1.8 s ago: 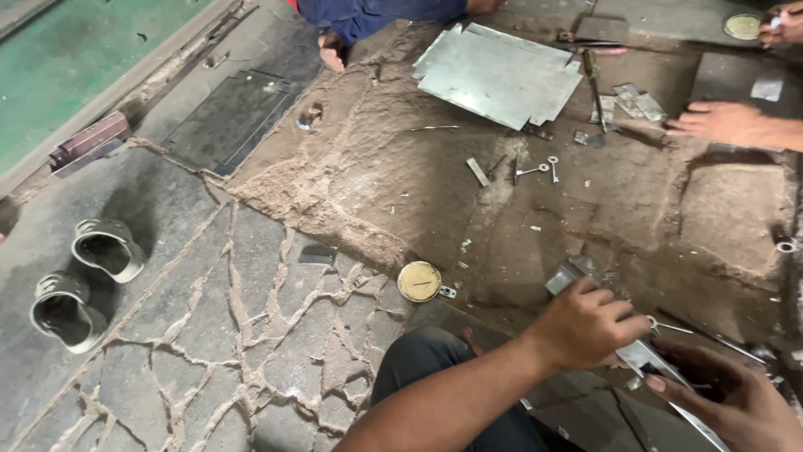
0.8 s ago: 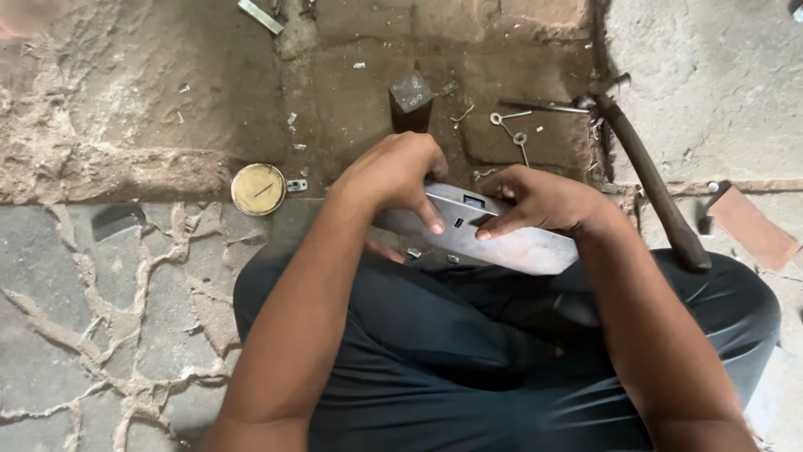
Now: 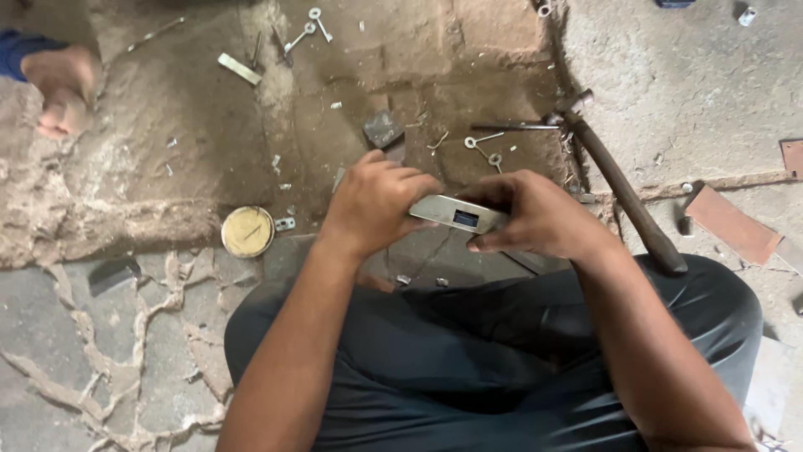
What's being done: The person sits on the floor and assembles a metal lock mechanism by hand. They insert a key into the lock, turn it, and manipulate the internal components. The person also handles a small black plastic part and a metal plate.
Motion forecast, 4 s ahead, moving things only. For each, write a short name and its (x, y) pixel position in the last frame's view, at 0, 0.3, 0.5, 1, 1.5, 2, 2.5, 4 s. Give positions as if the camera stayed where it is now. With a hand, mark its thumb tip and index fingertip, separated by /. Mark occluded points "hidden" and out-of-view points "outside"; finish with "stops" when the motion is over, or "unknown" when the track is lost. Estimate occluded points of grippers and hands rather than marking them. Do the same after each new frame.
silver sheet-metal lid with slot: (442, 212) (429, 194) (430, 195) (432, 189) (479, 204) (488, 208) (491, 203) (493, 212)
small black lock mechanism: (467, 218) (467, 199) (467, 197) (462, 190) (516, 197) (494, 222) (499, 219) (504, 199)
left hand: (431, 224)/(433, 192) (420, 208)/(437, 181) (422, 212)/(435, 183) (423, 205)/(433, 180) (450, 198)/(460, 181) (455, 190)/(466, 188) stops
right hand: (477, 252)/(463, 208) (472, 241)/(462, 188) (469, 247)/(460, 188) (461, 231)/(471, 178) (488, 219)/(491, 186) (507, 190)/(505, 181) (513, 188)/(516, 177) (508, 197)/(494, 174)

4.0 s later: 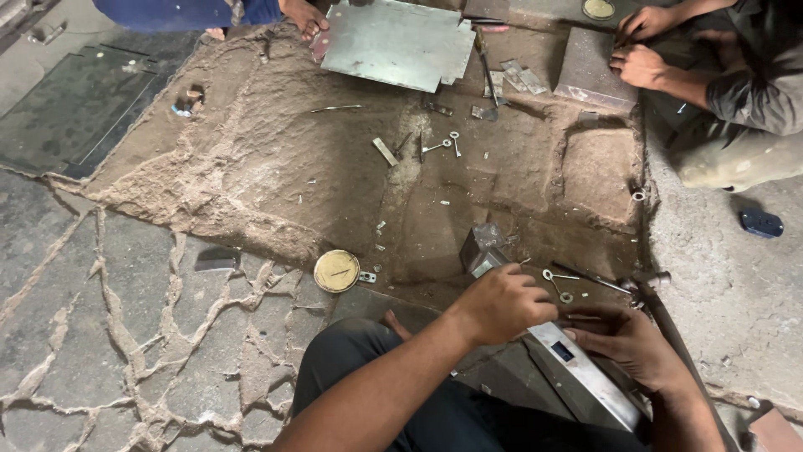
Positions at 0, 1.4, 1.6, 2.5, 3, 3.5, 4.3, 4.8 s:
silver sheet-metal lid with slot: (560, 344) (510, 209) (512, 231) (479, 221) (489, 218) (497, 227) (502, 232) (492, 231)
small black lock mechanism: (580, 334) (464, 354) stops
thin metal hand file: (552, 387) hidden hidden hidden (540, 378) (525, 204) (493, 221) (503, 213)
left hand: (539, 311)/(545, 315) (485, 239)/(459, 207) (493, 253)/(472, 221) (483, 244)/(452, 213) (490, 242)/(459, 215) (493, 242)/(475, 222) (478, 225)/(482, 227) (482, 246)/(465, 230)
right hand: (575, 337)/(564, 313) (459, 357)/(467, 338) (461, 361)/(464, 345) (503, 349)/(518, 343) (521, 341)/(524, 325) (603, 207)/(596, 205) (512, 213)/(512, 207) (523, 225)/(519, 219)

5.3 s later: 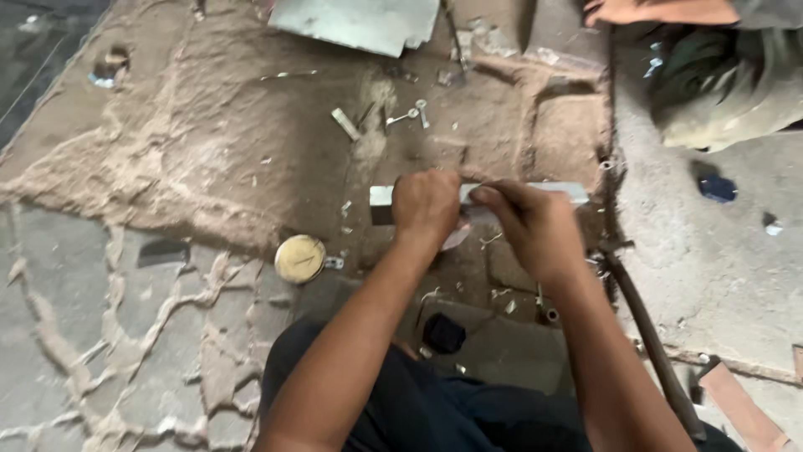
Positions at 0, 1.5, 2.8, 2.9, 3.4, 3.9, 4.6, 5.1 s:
silver sheet-metal lid with slot: (472, 198) (475, 206) (495, 210) (492, 210) (498, 211) (494, 213) (495, 223) (485, 211)
thin metal hand file: (474, 207) (485, 210) (500, 219) (494, 217) (504, 222) (496, 220) (499, 233) (488, 217)
left hand: (456, 218)/(449, 207) (442, 198)/(443, 203) (462, 202)/(463, 208) (463, 199)/(463, 206) (463, 204)/(464, 207) (472, 215)/(463, 209) (466, 223)/(476, 206) (459, 210)/(460, 211)
right hand: (495, 209)/(495, 199) (498, 225)/(494, 209) (526, 234)/(524, 219) (526, 234)/(522, 218) (528, 240)/(523, 228) (521, 223)/(522, 211) (510, 235)/(514, 220) (519, 239)/(518, 226)

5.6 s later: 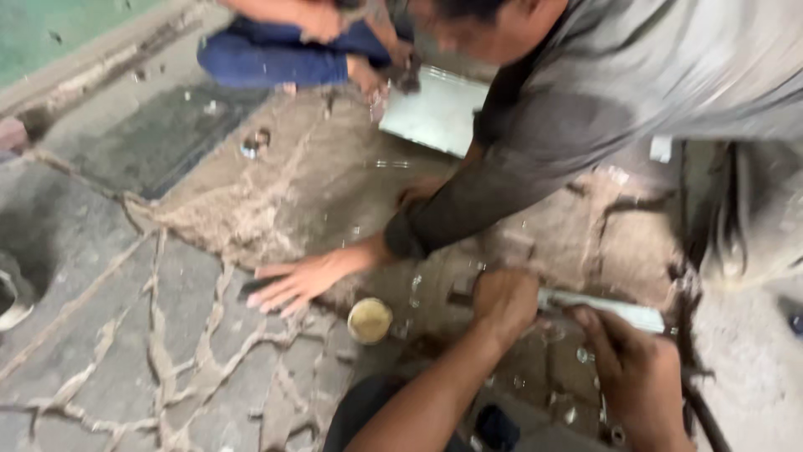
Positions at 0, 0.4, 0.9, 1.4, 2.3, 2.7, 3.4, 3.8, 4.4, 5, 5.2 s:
silver sheet-metal lid with slot: (558, 305) (550, 299) (560, 302) (556, 300) (551, 298) (555, 293) (526, 287) (531, 291) (550, 296) (530, 290) (528, 296)
thin metal hand file: (561, 311) (560, 301) (563, 310) (553, 305) (552, 302) (555, 294) (538, 285) (545, 290) (556, 296) (559, 289) (550, 293)
left hand: (532, 300)/(524, 289) (538, 309)/(523, 294) (529, 290)/(528, 291) (525, 287)/(526, 287) (523, 277)/(524, 283) (521, 283)/(521, 288) (513, 288)/(505, 282) (522, 300)/(506, 279) (525, 293)/(514, 284) (521, 290)/(513, 283) (519, 285)/(510, 279)
right hand: (580, 314)/(581, 306) (581, 314)/(584, 305) (574, 308)/(572, 299) (565, 302)/(569, 297) (570, 307)/(572, 299) (573, 301)/(571, 289) (562, 284)/(565, 282) (558, 286)/(560, 282) (580, 308)/(579, 297) (573, 290)/(578, 285) (556, 281)/(558, 275)

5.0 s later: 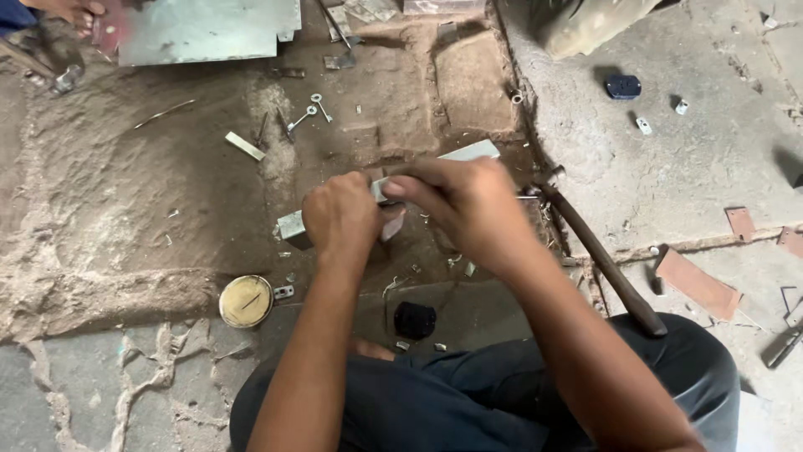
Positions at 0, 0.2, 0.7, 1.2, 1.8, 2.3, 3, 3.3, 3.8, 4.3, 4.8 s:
left hand: (374, 200)/(364, 196) (368, 197)/(358, 195) (390, 209)/(369, 197) (390, 213)/(368, 197) (375, 201)/(356, 197) (389, 212)/(369, 198) (391, 211)/(367, 200) (393, 212)/(365, 200) (390, 210)/(365, 200) (377, 199)/(364, 194) (389, 209)/(364, 199)
right hand: (400, 194)/(405, 182) (378, 196)/(381, 184) (393, 194)/(398, 185) (406, 195)/(407, 181) (419, 181)/(420, 180) (396, 188)/(401, 174) (402, 193)/(405, 190) (398, 191)/(394, 189) (403, 197)/(408, 187) (402, 191)/(402, 181) (399, 196)/(400, 183)

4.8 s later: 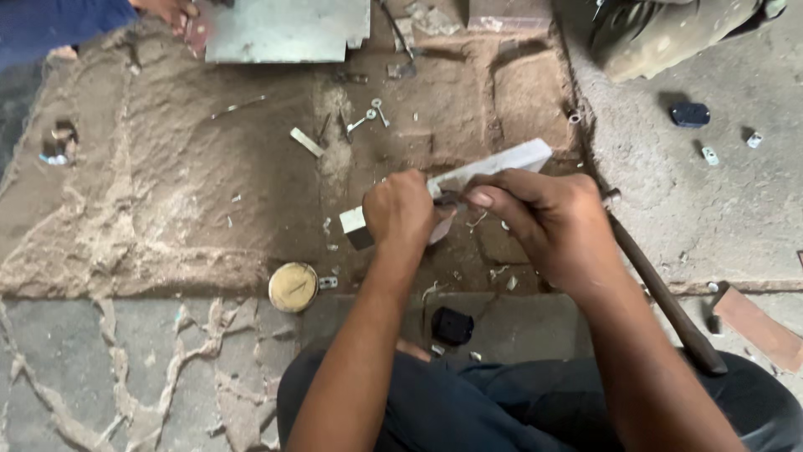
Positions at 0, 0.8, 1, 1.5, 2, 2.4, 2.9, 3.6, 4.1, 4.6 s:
silver sheet-metal lid with slot: (445, 187) (451, 194) (443, 191) (446, 188) (468, 183) (472, 179) (474, 189) (473, 187) (456, 193) (478, 198)
thin metal hand file: (452, 200) (456, 201) (446, 199) (448, 200) (471, 193) (468, 190) (469, 201) (469, 197) (457, 201) (475, 205)
left hand: (440, 206)/(417, 194) (441, 204)/(421, 193) (446, 206)/(426, 193) (434, 203)/(422, 198) (431, 179)/(434, 184) (437, 181)/(440, 186) (439, 183)/(441, 186) (433, 184)/(437, 190) (449, 204)/(429, 197) (446, 191)/(447, 196)
right hand: (465, 190)/(466, 179) (472, 189)/(472, 183) (465, 192)/(467, 184) (463, 198)/(462, 187) (491, 205)/(490, 190) (485, 207)/(484, 190) (496, 194)/(493, 185) (491, 207)/(490, 196) (489, 194)/(489, 192) (499, 200)/(504, 190)

